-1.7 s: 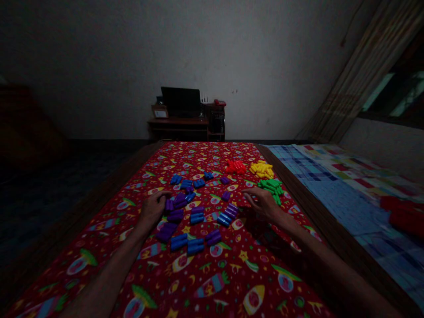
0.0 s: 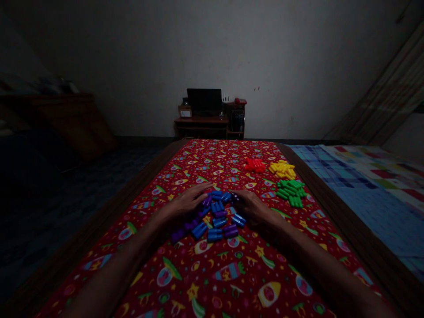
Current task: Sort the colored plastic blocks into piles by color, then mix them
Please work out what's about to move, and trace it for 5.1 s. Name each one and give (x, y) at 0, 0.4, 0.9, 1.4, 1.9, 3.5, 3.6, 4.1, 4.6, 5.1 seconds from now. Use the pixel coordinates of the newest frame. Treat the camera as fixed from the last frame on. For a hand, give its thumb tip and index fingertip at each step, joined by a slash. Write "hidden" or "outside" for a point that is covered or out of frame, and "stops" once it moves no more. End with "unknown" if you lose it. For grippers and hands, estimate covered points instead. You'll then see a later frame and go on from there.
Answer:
purple plastic block: (191, 224) (196, 218) (196, 218) (196, 218) (196, 218) (196, 218) (196, 218) (198, 209) (229, 195) (260, 179)
purple plastic block: (235, 198) (262, 185) (262, 185) (262, 185) (262, 185) hidden hidden hidden hidden hidden
purple plastic block: (207, 201) (206, 200) (206, 200) (206, 200) (206, 200) hidden (214, 203) (253, 181) hidden hidden
blue plastic block: (226, 197) (238, 193) stops
left hand: (209, 195)/(213, 188) (187, 198)/(191, 193) (188, 199)/(193, 196) (188, 200)/(193, 197) (189, 200)/(193, 197) (185, 201)/(194, 198) (187, 201)/(194, 198) (198, 217)/(198, 209) (216, 206)/(212, 201) (199, 203)/(200, 197)
right hand: (236, 202)/(228, 195) (252, 188)/(249, 180) (256, 187)/(249, 184) (249, 199)/(240, 192) (228, 209)/(224, 207) unknown

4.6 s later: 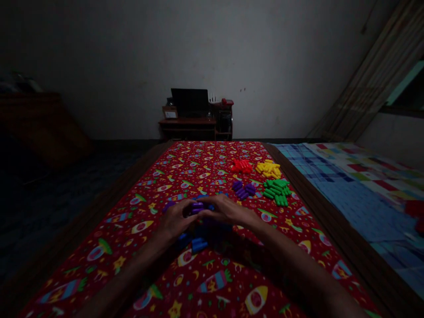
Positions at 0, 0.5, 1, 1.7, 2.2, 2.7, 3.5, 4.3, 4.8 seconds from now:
purple plastic block: (197, 208) (244, 182) hidden hidden hidden hidden hidden hidden hidden
purple plastic block: (208, 222) (208, 222) (208, 222) (208, 222) (208, 222) (208, 222) (208, 222) (247, 177) hidden
purple plastic block: (179, 208) (180, 209) (193, 206) (238, 178) hidden hidden hidden hidden hidden
purple plastic block: hidden hidden hidden hidden (182, 211) (187, 206) (167, 210) (187, 205) (216, 179)
left hand: (200, 213)/(197, 207) (184, 210)/(185, 203) (199, 207)/(194, 196) (186, 215)/(187, 208) (189, 214)/(191, 206) (192, 213)/(193, 201) (168, 216)/(172, 207) (188, 207)/(189, 202) (214, 180)/(215, 181)
right hand: (204, 208)/(197, 202) (244, 179)/(243, 185) (203, 209)/(194, 205) (237, 177)/(235, 180) (245, 174)/(244, 177) (239, 173)/(237, 178) (245, 182)/(241, 180) (248, 178)/(248, 179) (250, 176)/(253, 182)

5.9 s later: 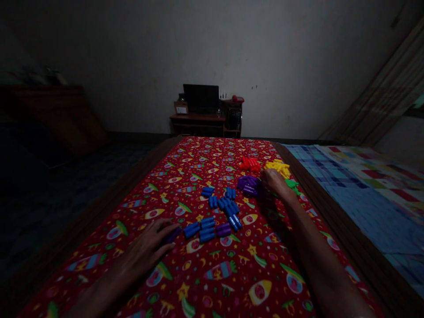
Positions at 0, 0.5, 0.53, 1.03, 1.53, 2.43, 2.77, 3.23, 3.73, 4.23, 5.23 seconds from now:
purple plastic block: (223, 230) (219, 229) (219, 230) (255, 188) hidden hidden hidden hidden hidden hidden hidden
purple plastic block: (172, 235) (198, 206) (199, 208) (201, 205) (221, 207) hidden hidden hidden hidden hidden hidden
blue plastic block: (207, 234) (207, 234) (207, 234) (207, 234) (207, 234) (207, 234) (207, 234) (212, 230) (209, 225) stops
blue plastic block: (235, 222) (235, 222) (235, 222) (235, 222) (235, 222) (235, 222) (235, 222) (235, 222) (235, 222) (228, 214) hidden
blue plastic block: (231, 193) (231, 193) (231, 193) (231, 193) (230, 193) (228, 193) (225, 193) (221, 194) (216, 194) (216, 194) (235, 200)
blue plastic block: (208, 192) (208, 192) (208, 192) (208, 192) (208, 192) hidden hidden (202, 201) (199, 195) stops
left hand: (172, 242)/(178, 227) (196, 212)/(201, 202) (197, 215)/(202, 203) (202, 210)/(205, 198) (221, 214)/(223, 198) (215, 188)/(219, 184) (210, 194)/(217, 194) (214, 239)/(220, 216) (191, 202)/(195, 194) (190, 206)/(195, 196) (189, 207)/(196, 200)
right hand: (264, 179)/(262, 181) (225, 241)/(216, 235) (226, 240)/(217, 233) (258, 188)/(254, 189) (227, 206)/(224, 199) (222, 204)/(223, 192) (215, 205)/(212, 189) (230, 231)/(224, 220) (267, 219)/(263, 211) (235, 222)/(226, 210) (237, 203)/(231, 194)

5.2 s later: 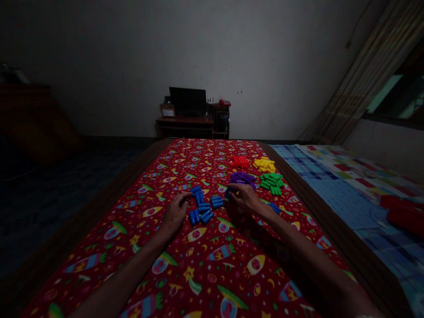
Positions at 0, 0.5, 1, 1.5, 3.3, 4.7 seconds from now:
blue plastic block: (196, 190) (196, 190) (196, 190) (196, 190) (196, 190) (224, 198)
blue plastic block: (217, 202) (217, 202) (244, 194) (258, 208) (258, 208) hidden
left hand: (187, 202)/(192, 196) (188, 201)/(193, 197) (188, 202)/(194, 197) (188, 202)/(194, 197) (205, 222)/(207, 214) (227, 199)/(224, 193)
right hand: (231, 195)/(226, 188) (247, 200)/(243, 200) (243, 202)/(239, 195) (248, 192)/(246, 197) (273, 210)/(268, 205) (229, 221)/(225, 200)

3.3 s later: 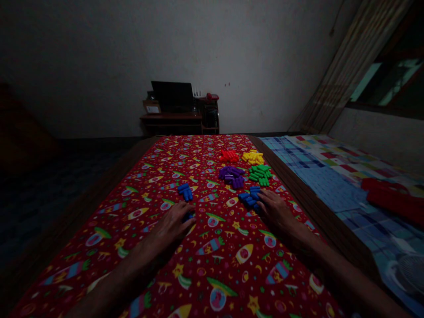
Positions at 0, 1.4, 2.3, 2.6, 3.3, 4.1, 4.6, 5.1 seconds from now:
blue plastic block: (184, 189) (212, 194) (255, 181) (256, 191) hidden hidden hidden hidden
blue plastic block: (187, 195) hidden (205, 208) (207, 212) (238, 204) hidden hidden hidden
left hand: (194, 220)/(196, 211) (214, 195)/(213, 189) (213, 211)/(213, 204) (213, 215)/(215, 205) (242, 210)/(243, 191) (257, 195)/(256, 189) (153, 184)/(156, 183) (137, 190)/(141, 189)
right hand: (261, 202)/(256, 197) (217, 216)/(213, 195) (254, 184)/(263, 189) (263, 191)/(275, 194) (266, 177)/(265, 178) (266, 178)/(267, 179) (281, 168)/(276, 174) (277, 174)/(273, 177)

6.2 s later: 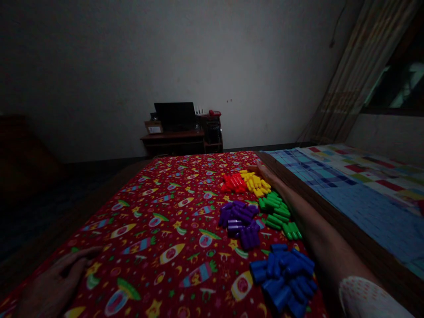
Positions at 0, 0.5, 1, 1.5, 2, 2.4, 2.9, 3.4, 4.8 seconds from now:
red plastic blocks: (233, 183) (196, 201) (168, 236) (160, 258) (164, 246) (145, 261) (143, 262) (118, 269) (90, 304)
yellow plastic blocks: (256, 184) (219, 200) (205, 221) (202, 226) (206, 221) (180, 236) (177, 239) (154, 229) (150, 210)
green plastic blocks: (278, 214) (251, 226) (235, 229) (242, 245) (252, 224) (203, 241) (200, 241) (182, 218) (171, 210)
right hand: (251, 159)/(245, 171) (200, 180)/(194, 189) (174, 170)/(179, 179) (160, 202)/(157, 208) (271, 208)/(261, 205) (188, 210)/(184, 211) outside/(259, 285) (133, 287)/(146, 234) (150, 236)/(153, 234)

